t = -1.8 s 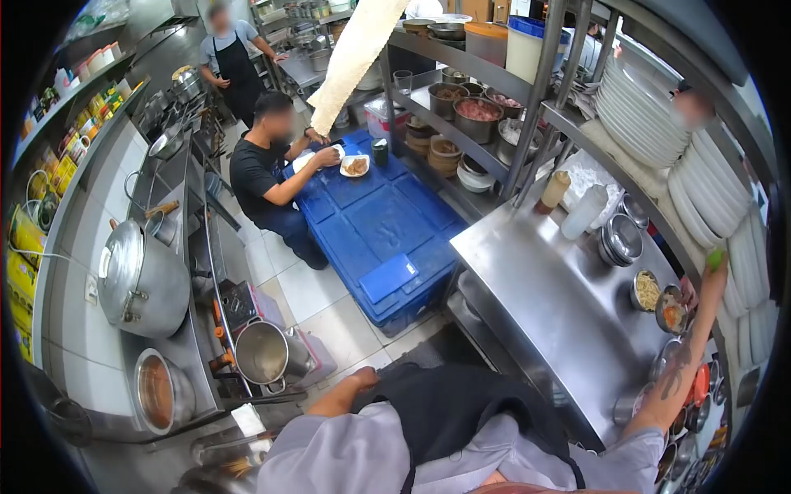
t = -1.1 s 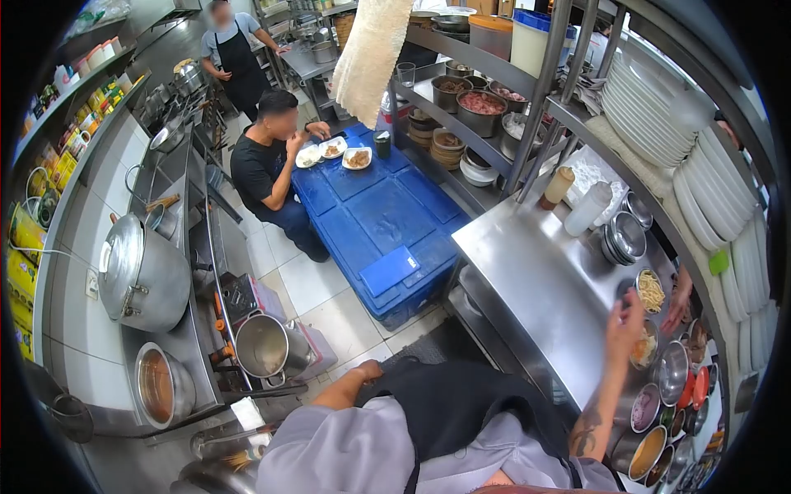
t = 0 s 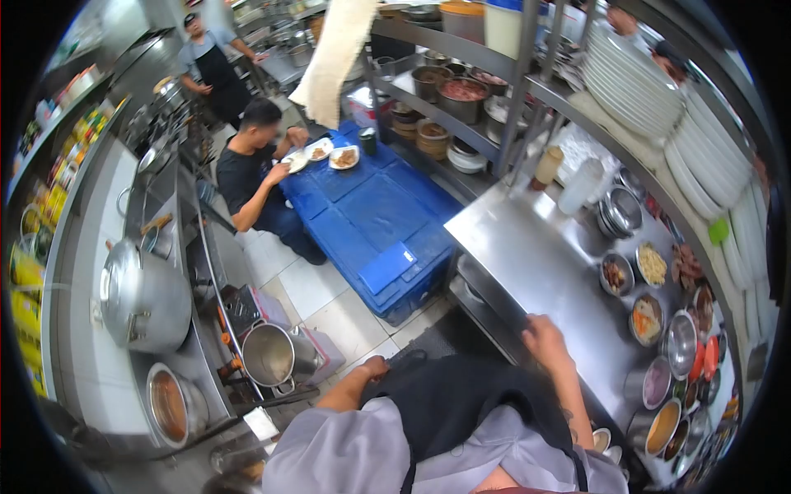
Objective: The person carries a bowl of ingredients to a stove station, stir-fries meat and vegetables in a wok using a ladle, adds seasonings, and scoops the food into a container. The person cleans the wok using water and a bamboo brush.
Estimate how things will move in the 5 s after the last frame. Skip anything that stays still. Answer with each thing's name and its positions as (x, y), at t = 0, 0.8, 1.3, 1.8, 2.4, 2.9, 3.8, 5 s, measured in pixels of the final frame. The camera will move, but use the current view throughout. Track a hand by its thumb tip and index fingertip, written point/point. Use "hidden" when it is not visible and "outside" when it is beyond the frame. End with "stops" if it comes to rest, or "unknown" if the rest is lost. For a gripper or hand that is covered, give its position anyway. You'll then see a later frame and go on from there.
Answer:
small steel bowl for meat: (615, 274) (615, 274) (615, 274) (615, 274) (615, 274) (615, 274) (615, 274) (600, 287)
left hand: (388, 367)/(384, 372) (405, 359)/(399, 358) (446, 350)/(443, 352) (537, 327)/(552, 302) (560, 355)/(562, 352) (544, 356)/(566, 334) (586, 354)/(580, 361) (578, 286)/(575, 284)
right hand: (528, 334)/(530, 318) (528, 389)/(532, 380) (538, 416)/(539, 411) (518, 392)/(522, 387) (486, 417)/(489, 416) (474, 430)/(476, 428) (508, 434)/(519, 431) (497, 430)/(506, 429)

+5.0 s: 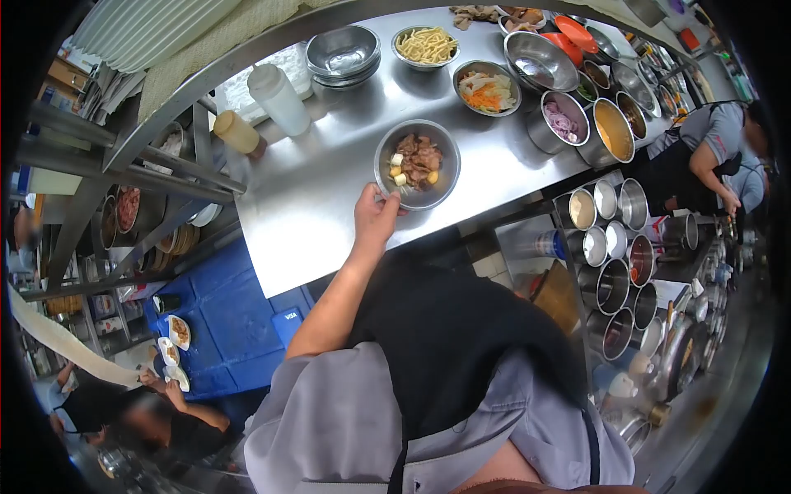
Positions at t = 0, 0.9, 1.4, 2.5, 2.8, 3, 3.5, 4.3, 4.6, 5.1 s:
small steel bowl for meat: (417, 164) (419, 162) (442, 175) (453, 187) (454, 185) (453, 185) (444, 180) (431, 164) (436, 161) (520, 258)
left hand: (397, 192)/(393, 195) (404, 195)/(401, 195) (424, 208)/(421, 207) (433, 216)/(430, 217) (432, 217)/(428, 215) (431, 218)/(427, 217) (425, 212)/(421, 212) (420, 208)/(417, 210) (419, 181)/(418, 179) (490, 261)/(489, 259)
right hand: (509, 317)/(512, 303) (505, 281)/(505, 264) (473, 269)/(483, 217) (468, 266)/(481, 222) (469, 271)/(480, 221) (466, 272)/(479, 221) (458, 266)/(474, 213) (453, 269)/(455, 231) (474, 283)/(479, 255) (545, 417)/(559, 412)

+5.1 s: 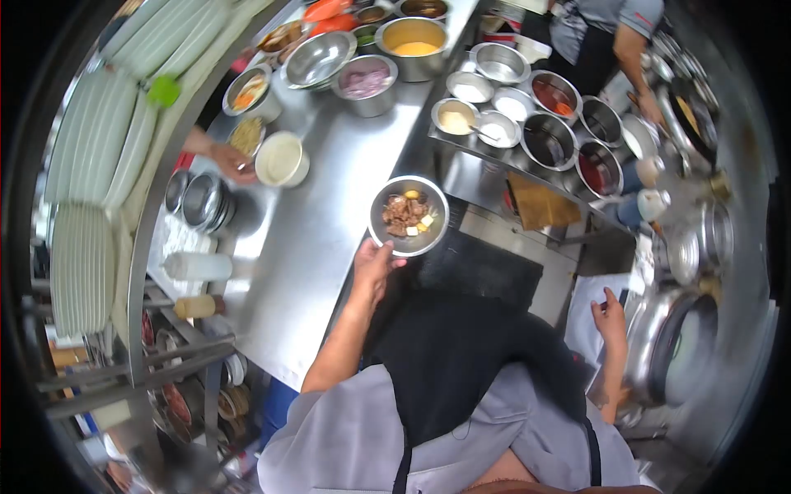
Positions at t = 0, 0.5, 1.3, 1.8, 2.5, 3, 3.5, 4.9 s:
small steel bowl for meat: (409, 216) (588, 273) (710, 275) (722, 289) (723, 294) (738, 297) (741, 298) (405, 194)
long steel ladle with wooden grip: hidden (624, 416) (656, 434) (699, 346) (707, 340) (720, 344) (721, 348) (730, 351)
left hand: (391, 242)/(391, 240) (553, 278)/(555, 272) (688, 265)/(687, 266) (704, 277)/(702, 277) (704, 279)/(701, 277) (721, 279)/(717, 276) (723, 280)/(719, 276) (369, 205)/(366, 197)
right hand: (594, 304)/(606, 287) (620, 402)/(627, 402) (634, 427)/(633, 430) (676, 385)/(680, 381) (685, 387)/(691, 382) (695, 392)/(703, 387) (693, 397)/(700, 392) (708, 368)/(711, 363)

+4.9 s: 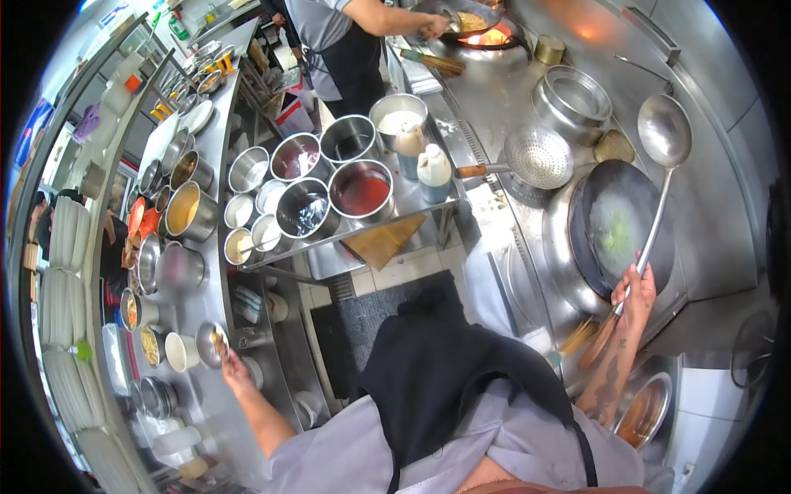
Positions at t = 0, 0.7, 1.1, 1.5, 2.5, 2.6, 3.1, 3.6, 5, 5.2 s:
small steel bowl for meat: (213, 345) (211, 394) hidden hidden hidden hidden hidden hidden hidden hidden
long steel ladle with wooden grip: (658, 216) (659, 257) (640, 294) (633, 290) (635, 302) (630, 296) (631, 303) (632, 315) (648, 221) (648, 199)
folded white cloth: (507, 223) (507, 223) (507, 223) (508, 220) (514, 208) (524, 210) (585, 247) (587, 241) (535, 214) (536, 212)
large black wok: (625, 232) (625, 232) (625, 232) (625, 232) (625, 232) (625, 232) (625, 232) (628, 229) (604, 205) (606, 197)
left hand: (221, 353)/(220, 347) (296, 283)/(301, 282) (500, 237)/(507, 204) (499, 219)/(510, 195) (525, 190)/(526, 197) (537, 187)/(540, 205) (593, 227)/(596, 248) (601, 246)/(598, 247) (546, 214)/(545, 219) (548, 209)/(549, 216)
right hand: (635, 264)/(639, 251) (634, 296)/(641, 285) (616, 342)/(627, 332) (617, 302)/(616, 305) (617, 315)/(627, 314) (616, 312)/(624, 311) (596, 339)/(602, 336) (588, 348)/(597, 347) (652, 289)/(660, 258) (671, 260)/(668, 231)

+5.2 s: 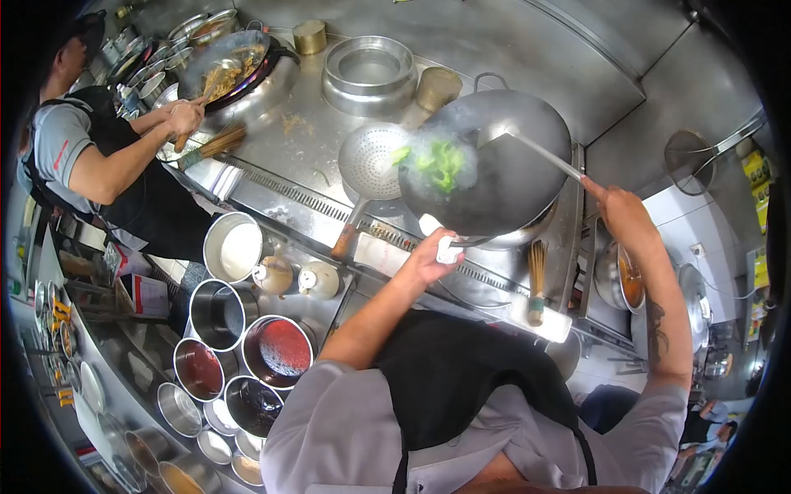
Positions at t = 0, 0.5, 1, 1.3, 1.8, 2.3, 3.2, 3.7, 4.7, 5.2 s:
long steel ladle with wooden grip: (550, 158) (536, 104) (571, 109) (627, 181) (665, 305) (653, 312) (661, 296) (600, 213) (629, 344) (614, 485)
folded white cloth: (441, 241) (455, 233) (479, 233) (479, 233) (488, 212) (480, 209) (404, 247) (420, 272) stops
large black wok: (486, 163) (490, 141) (511, 137) (508, 166) (520, 162) (522, 163) (514, 164) stops
left hand: (451, 231)/(456, 235) (461, 219)/(471, 224) (489, 219)/(496, 224) (492, 224)/(493, 228) (508, 210)/(506, 211) (503, 206)/(501, 209) (415, 264)/(404, 237) (451, 330)/(441, 329) (495, 348)/(489, 336) (398, 403)/(382, 399)
right hand: (607, 206)/(589, 179) (620, 136)/(584, 112) (647, 150)/(610, 118) (643, 259)/(651, 228) (635, 344)/(643, 335) (633, 341)/(635, 335) (649, 329)/(647, 324) (594, 249)/(591, 237) (610, 271)/(608, 257) outside

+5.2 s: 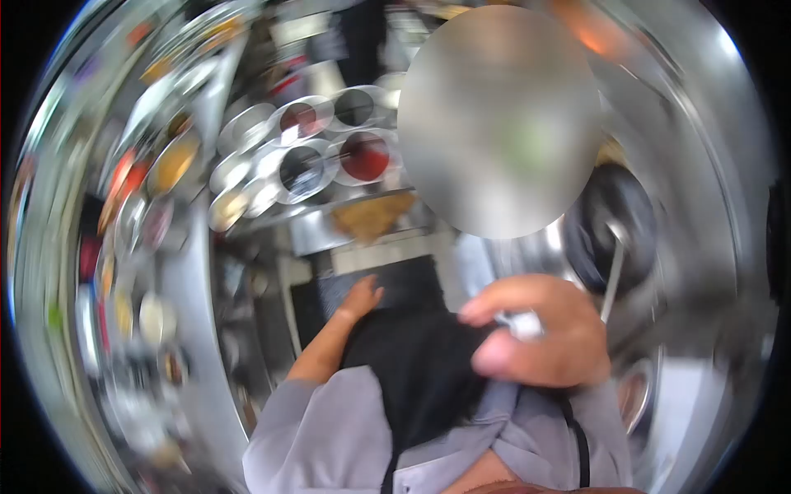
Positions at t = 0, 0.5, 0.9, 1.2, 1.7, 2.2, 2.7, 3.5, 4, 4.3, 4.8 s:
small steel bowl for meat: (174, 367) (174, 367) (172, 374) (132, 329) (470, 155) (633, 204) (644, 216) (627, 194) (232, 227) (184, 283) (203, 252)
long steel ladle with wooden grip: (614, 272) (602, 252) (599, 249) (615, 266) (625, 275) (635, 289) (641, 274) (633, 265) (598, 179) (588, 162) (616, 200)
left hand: (381, 288)/(374, 274) (189, 358)/(199, 356) (179, 388)/(182, 386) (141, 356)/(143, 356) (425, 172)/(424, 171) (609, 203)/(606, 199) (620, 209)/(624, 210) (604, 199)/(598, 201) (234, 257)/(238, 254) (190, 301)/(194, 297) (434, 203)/(432, 201)
right hand: (496, 334)/(468, 322) (475, 237)/(475, 198) (586, 269)/(598, 252) (589, 301)/(606, 292) (614, 314)/(624, 307) (601, 326)/(602, 324) (619, 290)/(619, 292) (607, 325)/(608, 309) (595, 261)/(587, 239) (589, 230)/(581, 211) (602, 255)/(599, 240)

